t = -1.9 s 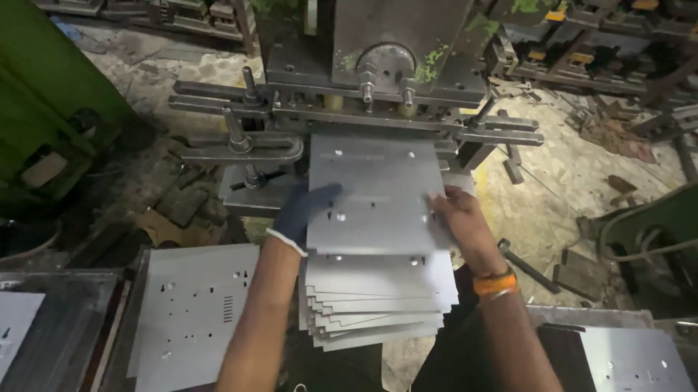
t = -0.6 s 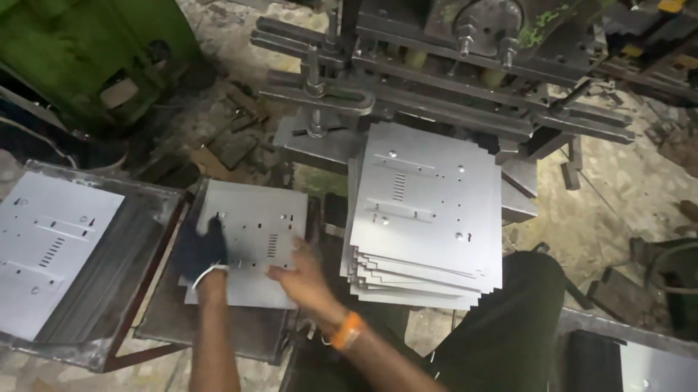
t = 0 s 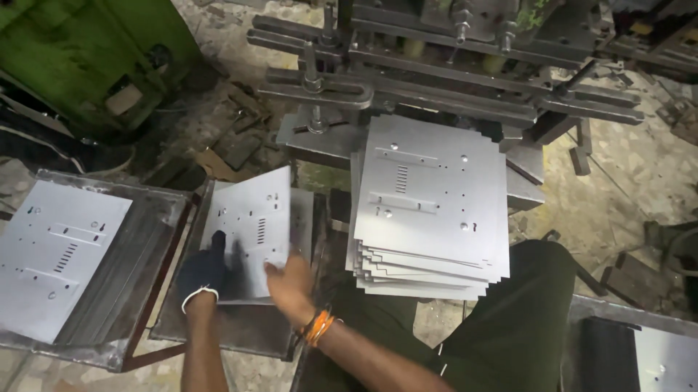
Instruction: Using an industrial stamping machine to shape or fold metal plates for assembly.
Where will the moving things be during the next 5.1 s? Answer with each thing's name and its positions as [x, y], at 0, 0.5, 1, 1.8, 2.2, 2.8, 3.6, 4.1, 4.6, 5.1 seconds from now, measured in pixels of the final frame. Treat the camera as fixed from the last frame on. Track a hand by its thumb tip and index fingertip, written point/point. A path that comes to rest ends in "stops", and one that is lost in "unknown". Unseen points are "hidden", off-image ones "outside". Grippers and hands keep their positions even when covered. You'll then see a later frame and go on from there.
perforated metal plate: [249, 236] [408, 195] [448, 148] [446, 219] [471, 151] [460, 141] [464, 200] stops
perforated metal plate: hidden [268, 247] [268, 247] [268, 247] [268, 247] [268, 247] [262, 246] [253, 241] [256, 243] [298, 226]
left hand: [219, 236]/[217, 260] [347, 210]/[346, 177] [390, 137]/[391, 133] [390, 179]/[398, 166] [407, 159]/[413, 141] [391, 131]/[392, 127] [230, 244]/[209, 262] [223, 241]/[215, 259] [221, 240]/[212, 260] [249, 235]/[245, 239]
right hand: [264, 265]/[283, 249] [456, 220]/[473, 209] [495, 159]/[495, 159] [425, 193]/[435, 135] [514, 173]/[523, 170] [500, 164]/[502, 165] [287, 273]/[284, 268] [260, 278]/[269, 258] [261, 281]/[281, 261] [342, 275]/[351, 250]

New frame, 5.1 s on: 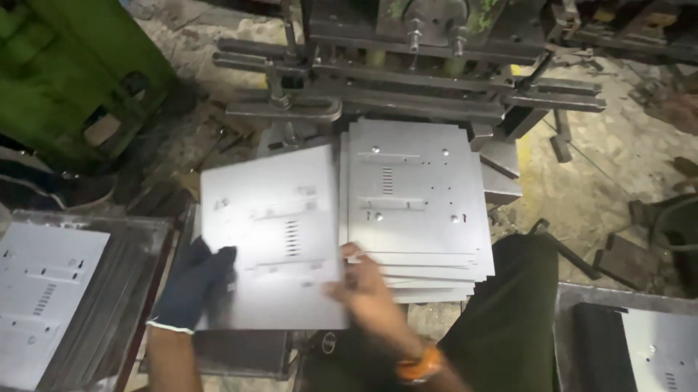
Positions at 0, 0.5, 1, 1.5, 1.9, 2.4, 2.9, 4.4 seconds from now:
perforated metal plate: [273, 240] [418, 150] [418, 144] [426, 165] [426, 193] [423, 138] [424, 139] [424, 210]
perforated metal plate: hidden [249, 259] [249, 259] [249, 259] [249, 259] [249, 259] [249, 259] [233, 254]
left hand: [231, 253]/[228, 258] [372, 141]/[373, 137] [366, 134]/[366, 128] [327, 140]/[371, 135] [377, 202]/[389, 181] [368, 137]/[371, 139] [359, 137]/[365, 137] [206, 267]/[200, 284]
right hand: [324, 284]/[332, 258] [470, 156]/[472, 169] [466, 151]/[475, 160] [451, 165]/[455, 162] [418, 178]/[447, 130] [479, 154]/[484, 144] [468, 149]/[464, 151] [261, 285]/[268, 268]

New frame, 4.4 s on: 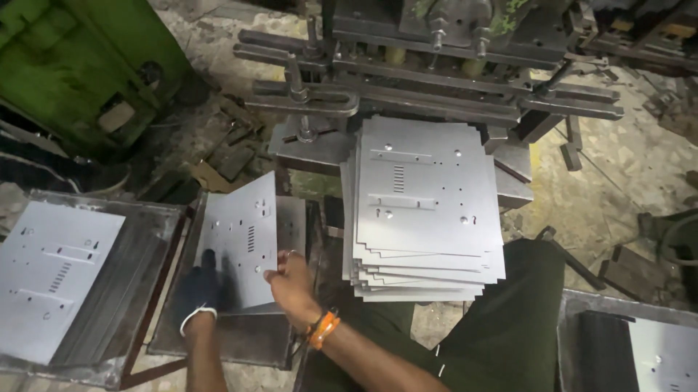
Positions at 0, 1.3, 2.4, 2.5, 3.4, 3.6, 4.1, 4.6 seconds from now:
perforated metal plate: [240, 242] [427, 150] [438, 145] [435, 150] [428, 153] [434, 163] [445, 202] [449, 212]
thick stack of metal plates: [422, 207] [422, 207] [422, 207] [422, 207] [422, 207] [422, 207] [422, 207] [482, 214]
left hand: [212, 254]/[205, 271] [374, 138]/[376, 128] [394, 127]/[398, 124] [392, 127]/[392, 123] [358, 119]/[374, 114] [388, 135]/[386, 130] [406, 189]/[360, 161] [411, 206]/[363, 155]
right hand: [268, 274]/[274, 258] [473, 157]/[475, 172] [494, 159]/[490, 149] [491, 159]/[488, 149] [480, 159]/[484, 152] [489, 166]/[491, 157] [486, 205]/[491, 203] [501, 204]/[482, 208]

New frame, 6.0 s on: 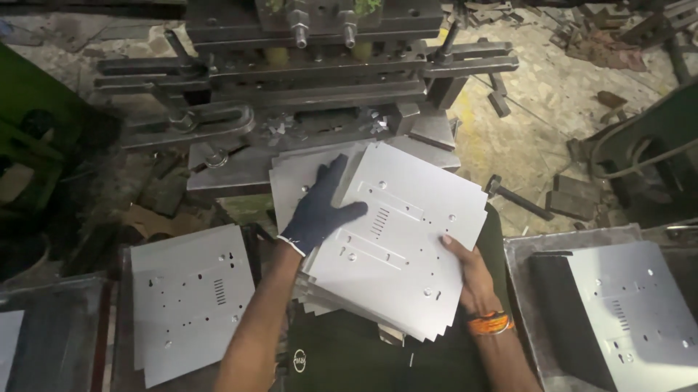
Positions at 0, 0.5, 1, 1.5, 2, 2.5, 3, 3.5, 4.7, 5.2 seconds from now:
thick stack of metal plates: [395, 240] [396, 244] [398, 232] [388, 188] [402, 196] [384, 200] [357, 188] [385, 177] [666, 293] [671, 284]
left hand: [366, 212]/[341, 158] [362, 203]/[343, 193] [364, 170]/[343, 175] [270, 163]/[282, 141] [323, 197]/[293, 161] [273, 200]/[256, 165] [234, 192]/[242, 172] [278, 171]/[269, 150] [634, 316]/[629, 307] [631, 286]/[642, 295]
right hand: [444, 240]/[442, 226] [442, 247]/[443, 227] [446, 211]/[440, 211] [432, 215]/[455, 183] [427, 214]/[456, 190] [417, 214]/[464, 167] [409, 207]/[425, 192] [423, 189]/[432, 184] [640, 274]/[672, 277] [647, 265]/[667, 281]

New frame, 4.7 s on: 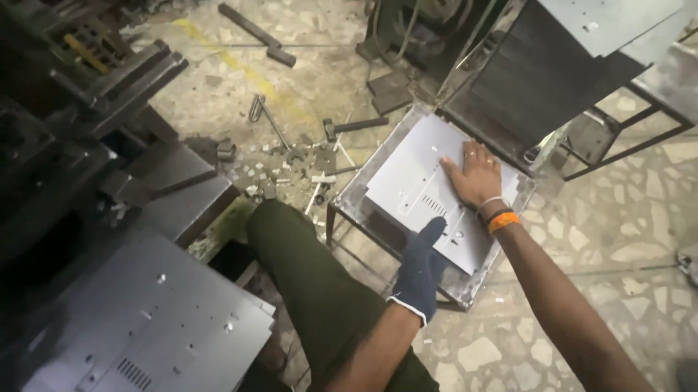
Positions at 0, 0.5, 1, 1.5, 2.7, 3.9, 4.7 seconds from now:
thick stack of metal plates: [442, 191] [444, 175] [443, 185] [392, 238] [392, 238] [392, 238] hidden
thin stack of metal plates: [153, 327] [153, 327] [153, 327] [153, 327] outside [248, 263] [437, 176]
left hand: [440, 224]/[440, 209] [426, 195]/[440, 194] [415, 217]/[430, 212] [176, 321]/[185, 298] outside [177, 312]/[189, 277] [427, 200]/[428, 194]
right hand: [444, 159]/[467, 138] [446, 143]/[471, 140] [452, 150]/[476, 144] [384, 161]/[393, 141] [89, 248]/[77, 219] [301, 187]/[310, 200] [437, 139]/[457, 121]

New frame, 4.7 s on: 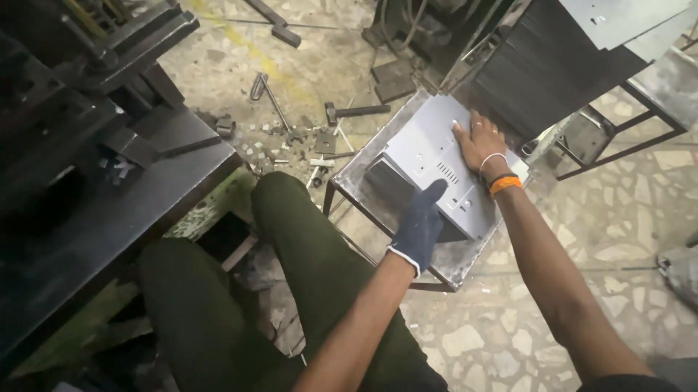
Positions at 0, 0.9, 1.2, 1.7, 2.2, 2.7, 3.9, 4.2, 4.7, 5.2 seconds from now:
thin stack of metal plates: [453, 163] [376, 238] stops
perforated metal plate: outside outside outside outside outside outside [0, 283] outside [50, 365] outside
left hand: [443, 186]/[442, 180] [266, 244]/[280, 237] outside outside outside outside outside outside [65, 362]/[89, 322] outside
right hand: [454, 126]/[474, 110] [302, 233]/[301, 223] outside outside outside [137, 295]/[144, 288] [107, 189]/[143, 193] [67, 213]/[109, 175] [76, 323]/outside [81, 200]/[78, 193]

